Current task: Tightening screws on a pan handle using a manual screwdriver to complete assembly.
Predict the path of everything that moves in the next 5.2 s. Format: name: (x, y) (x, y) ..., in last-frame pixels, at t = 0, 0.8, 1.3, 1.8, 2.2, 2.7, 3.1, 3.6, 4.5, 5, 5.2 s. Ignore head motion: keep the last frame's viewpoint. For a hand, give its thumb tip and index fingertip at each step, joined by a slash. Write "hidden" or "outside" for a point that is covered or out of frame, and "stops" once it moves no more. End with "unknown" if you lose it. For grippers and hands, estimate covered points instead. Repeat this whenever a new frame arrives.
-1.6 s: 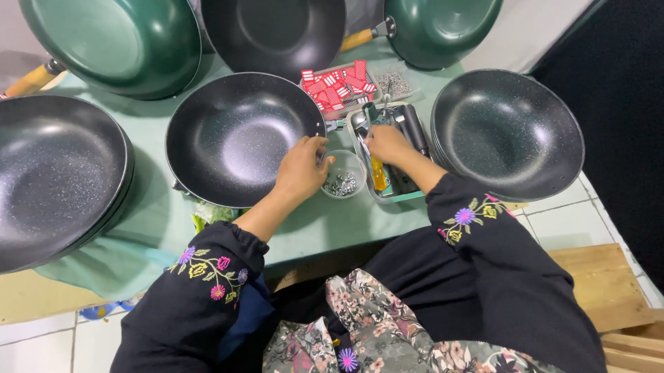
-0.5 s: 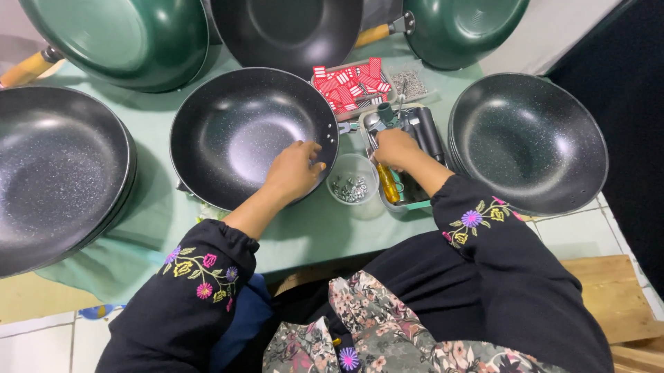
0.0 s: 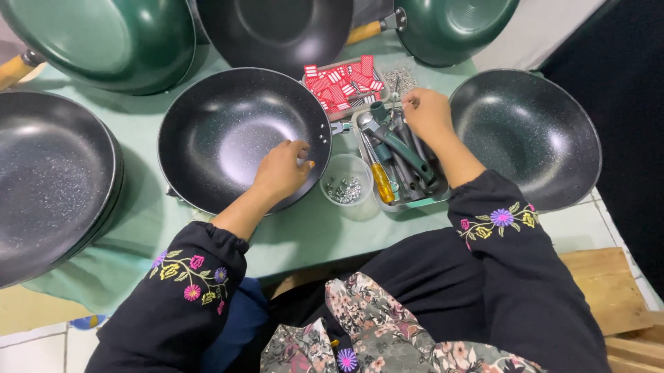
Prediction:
black tubular pan handle: (420, 144) (415, 127) (411, 117) (386, 88) (332, 134) (331, 135) (333, 142) (334, 125) (379, 117) stops
left hand: (309, 164)/(304, 149) (308, 164)/(305, 151) (314, 168)/(311, 154) (324, 160)/(321, 143) (330, 162)/(327, 140) (326, 144)/(313, 118) (332, 157)/(331, 133) (320, 133)/(313, 106) (347, 137)/(346, 113) (346, 134)/(342, 122) (345, 134)/(342, 122)
right hand: (408, 106)/(403, 103) (422, 117)/(419, 112) (418, 116)/(415, 105) (383, 104)/(401, 52) (327, 153)/(324, 116) (340, 158)/(334, 133) (327, 162)/(321, 144) (335, 148)/(329, 116) (388, 130)/(382, 113) stops

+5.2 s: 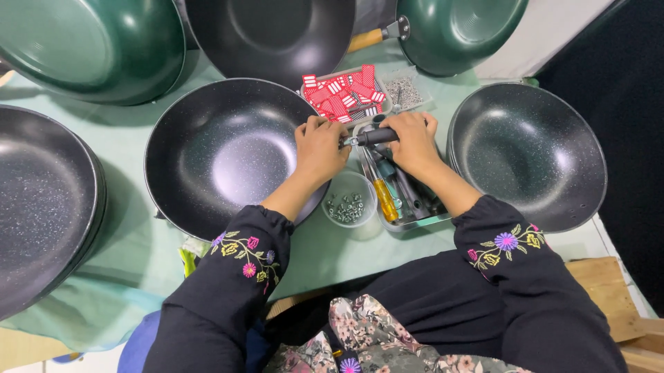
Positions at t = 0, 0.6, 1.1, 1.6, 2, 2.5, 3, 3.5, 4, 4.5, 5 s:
right hand: (392, 144)/(383, 128) (391, 147)/(382, 129) (392, 145)/(384, 128) (392, 144)/(385, 129) (390, 142)/(382, 127) (390, 142)/(380, 128) (391, 142)/(379, 130) (387, 149)/(378, 132) (378, 146)/(366, 128) (385, 145)/(375, 130) (378, 146)/(368, 133)

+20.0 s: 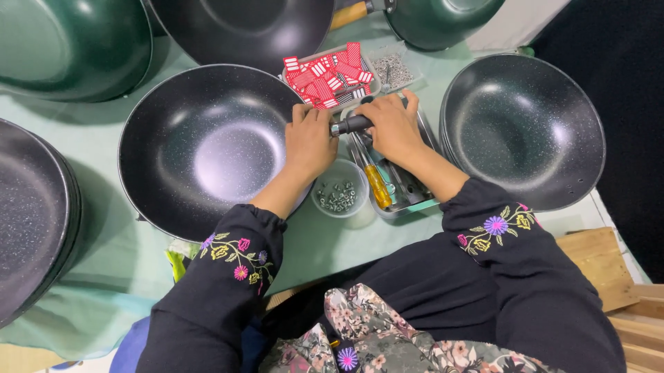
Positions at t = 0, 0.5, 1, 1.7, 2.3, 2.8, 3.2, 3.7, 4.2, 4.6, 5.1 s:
left hand: (335, 140)/(330, 127) (336, 142)/(331, 124) (341, 142)/(335, 123) (342, 146)/(334, 121) (367, 146)/(369, 142) (376, 175)/(376, 165) (385, 174)/(376, 161) (382, 172)/(379, 162) (383, 181)/(383, 176) (387, 173)/(390, 169) (378, 159)/(383, 147)
right hand: (371, 129)/(358, 114) (364, 131)/(351, 117) (386, 124)/(363, 103) (432, 122)/(420, 127) (448, 124)/(435, 134) (446, 139)/(430, 149) (432, 151)/(418, 159) (402, 170)/(395, 167) (401, 176)/(390, 165) (403, 170)/(395, 160) (416, 106)/(407, 102)

